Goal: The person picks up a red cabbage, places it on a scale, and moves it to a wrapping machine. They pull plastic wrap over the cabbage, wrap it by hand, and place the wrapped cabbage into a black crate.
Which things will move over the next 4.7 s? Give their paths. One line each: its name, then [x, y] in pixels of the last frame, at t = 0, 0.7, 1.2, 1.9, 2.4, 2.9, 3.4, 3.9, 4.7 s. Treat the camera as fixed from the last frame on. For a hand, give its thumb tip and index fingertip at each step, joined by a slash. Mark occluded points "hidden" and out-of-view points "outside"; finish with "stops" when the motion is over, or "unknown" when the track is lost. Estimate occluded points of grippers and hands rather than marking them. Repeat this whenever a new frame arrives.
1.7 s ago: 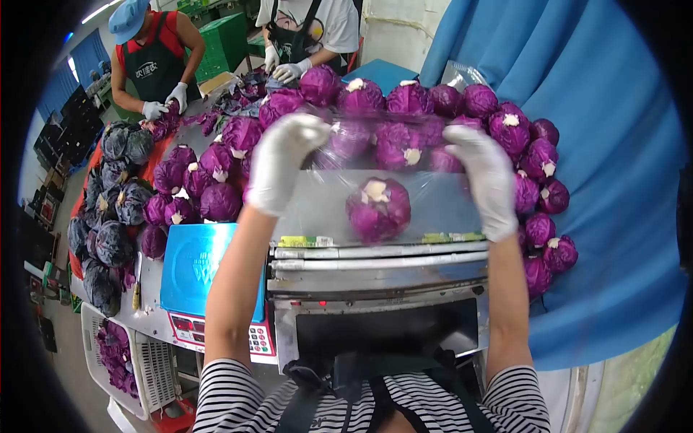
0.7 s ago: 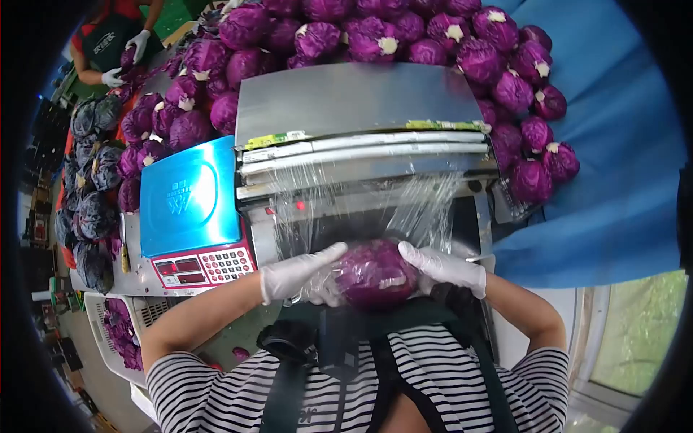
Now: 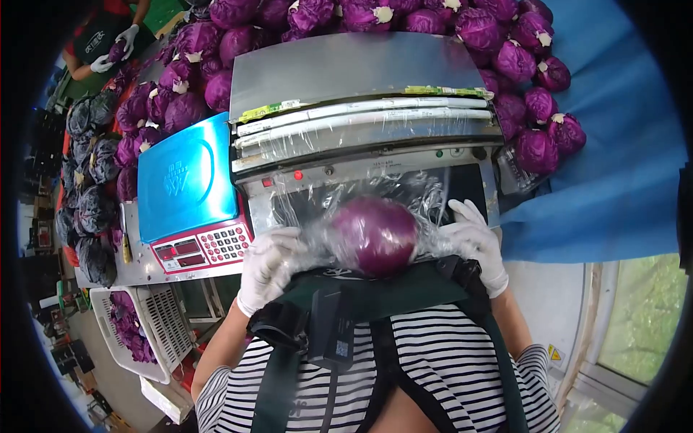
red cabbage: [372, 235] [364, 235] [371, 286] [355, 304] [467, 337] [430, 286] stops
red cabbage: [536, 152] [536, 152] [536, 152] [536, 152] [536, 152] [536, 152] [544, 156] [545, 157] [450, 82]
clear plastic wrap sheet: [370, 229] [363, 232] [364, 268] [353, 301] [465, 336] [430, 285] stops
left hand: [302, 265]/[298, 261] [331, 211]/[322, 217] [351, 199]/[316, 211] [386, 276]/[392, 299] [478, 290]/[465, 290] [485, 276]/[496, 260] [542, 173]/[566, 141] [545, 175]/[560, 135] [483, 84]/[455, 34]
right hand: [452, 246]/[453, 245] [393, 193]/[406, 196] [372, 229]/[358, 231] [404, 287]/[418, 250] [482, 345]/[471, 312] [442, 288]/[433, 280] [493, 272]/[487, 266] [545, 190]/[546, 179] [526, 195]/[533, 182]

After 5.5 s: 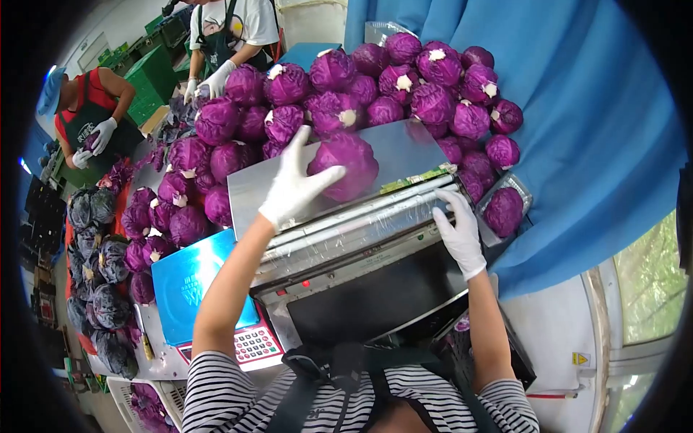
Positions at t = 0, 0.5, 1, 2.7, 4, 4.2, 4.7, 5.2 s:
red cabbage: [343, 167] [345, 164] [345, 164] [380, 306] [366, 298] [388, 309] [371, 352] [372, 348]
clear plastic wrap sheet: [363, 225] [355, 232] [337, 108] [366, 307] [364, 296] [384, 303] [359, 348] [366, 347]
left hand: [337, 176]/[305, 134] [301, 251]/[287, 259] [186, 123]/[208, 110] [317, 343]/[314, 324] [325, 301]/[322, 298] [354, 293]/[340, 296] [326, 307]/[306, 318] [377, 324]/[399, 313]
right hand: [441, 210]/[444, 196] [416, 203]/[429, 207] [482, 86]/[467, 83] [439, 291]/[433, 275] [372, 274]/[383, 275] [369, 277]/[375, 280] [347, 319]/[329, 330] [367, 316]/[349, 303]

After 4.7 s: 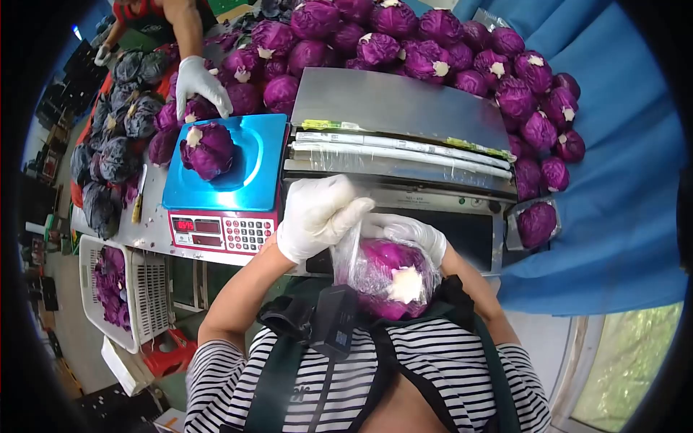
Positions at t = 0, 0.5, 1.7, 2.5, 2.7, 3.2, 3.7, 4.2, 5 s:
red cabbage: [390, 278] [382, 281] [398, 261] [444, 353] [438, 345] [442, 337] [442, 337] hidden hidden
red cabbage: [537, 224] [537, 224] [537, 224] [537, 224] [537, 224] [537, 224] [543, 218] [425, 95] [215, 160]
clear plastic wrap sheet: [379, 268] [376, 278] [398, 261] [445, 353] [439, 345] [442, 337] [442, 337] hidden hidden
left hand: [372, 204]/[344, 210] [415, 246]/[432, 250] [405, 219]/[416, 236] [408, 340]/[408, 331] [392, 330]/[392, 318] [435, 318]/[435, 315] [422, 290]/[431, 284] [375, 246]/[392, 236] [288, 223]/[301, 206]
right hand: [387, 227]/[356, 237] [388, 248]/[375, 230] [409, 302]/[425, 222] [451, 369]/[450, 355] [447, 354]/[443, 347] [477, 328]/[479, 328] [533, 216]/[562, 213] [420, 129]/[453, 60] [230, 173]/[200, 108]

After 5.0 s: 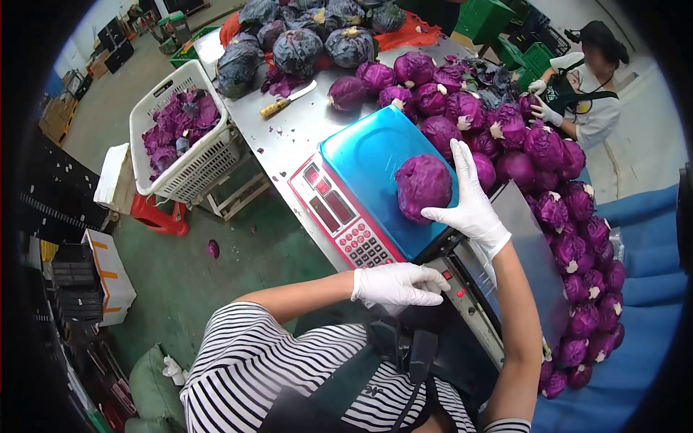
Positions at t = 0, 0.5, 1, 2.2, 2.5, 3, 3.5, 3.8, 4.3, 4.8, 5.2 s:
red cabbage: [423, 188] [425, 184] [518, 205] [557, 281] [557, 281] [556, 278] [486, 369] [461, 374] [476, 348] [486, 391] [458, 363]
clear plastic wrap sheet: hidden hidden hidden [552, 348] [631, 295] [581, 282] [514, 364] [480, 365] [481, 352] [484, 391] [464, 366]
left hand: [438, 300]/[445, 291] [434, 210]/[435, 146] [522, 214]/[521, 162] [492, 297]/[478, 296] [592, 206]/[591, 216] [525, 288]/[568, 255] [506, 353]/[470, 350] [458, 336]/[446, 334] [432, 327]/[435, 322] [472, 316]/[450, 330] [437, 307]/[421, 306]
right hand: [426, 214]/[457, 140] [481, 254]/[520, 189] [541, 268]/[546, 232] [535, 387]/[527, 402] [617, 337]/[616, 331] [535, 305]/[571, 272] [505, 369]/[476, 366] [479, 376]/[450, 368] [455, 394]/[466, 389] [496, 421]/[482, 423] [480, 379]/[477, 386]

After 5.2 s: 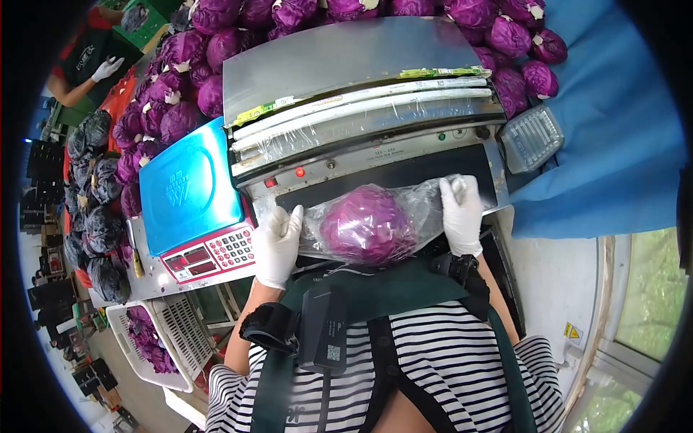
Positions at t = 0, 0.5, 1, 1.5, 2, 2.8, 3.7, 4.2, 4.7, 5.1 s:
red cabbage: [367, 225] [382, 221] [368, 288] [365, 290] [424, 334] [466, 307] [516, 323] hidden hidden hidden
red cabbage: [471, 10] [471, 10] [471, 10] [471, 10] [471, 10] [471, 10] [471, 10] [469, 9] [472, 12] [480, 20]
clear plastic wrap sheet: [371, 222] [383, 219] [357, 271] [366, 287] [418, 332] [466, 307] [516, 323] hidden hidden hidden
left hand: [299, 211]/[286, 230] [345, 198]/[329, 205] [330, 190]/[288, 201] [419, 265]/[434, 249] [446, 315]/[443, 324] [433, 290]/[427, 290] [430, 239]/[438, 223] [287, 168]/[305, 157] [311, 176]/[321, 164] [322, 172]/[332, 161]
right hand: [443, 182]/[452, 191] [387, 178]/[395, 174] [348, 226]/[326, 230] [367, 264]/[352, 252] [477, 335]/[484, 292] [474, 313]/[465, 304] [537, 184]/[563, 156] outside/[502, 14] [477, 1]/[497, 16] [496, 12]/[498, 20]

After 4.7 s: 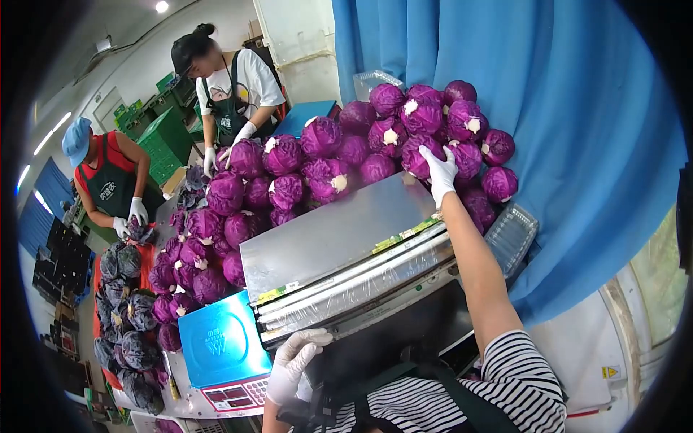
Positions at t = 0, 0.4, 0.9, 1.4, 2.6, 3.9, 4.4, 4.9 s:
red cabbage: [422, 156] [429, 165] [299, 241] [207, 348] [257, 269] [327, 237] [327, 237] [332, 243]
clear plastic wrap sheet: hidden hidden hidden hidden hidden [352, 313] [323, 231] [337, 255]
left hand: [316, 347]/[323, 336] [323, 343]/[330, 333] [304, 351]/[309, 339] [255, 384]/[257, 371] [267, 280]/[236, 256] [286, 352]/[274, 369] [287, 214]/[296, 208] [327, 265]/[318, 239]
right hand: [421, 147]/[444, 147] [436, 155]/[445, 153] [311, 237]/[309, 207] [218, 358]/[189, 333] [265, 287]/[268, 242] [442, 279]/[463, 289] [348, 182]/[335, 190] [354, 263]/[346, 218]

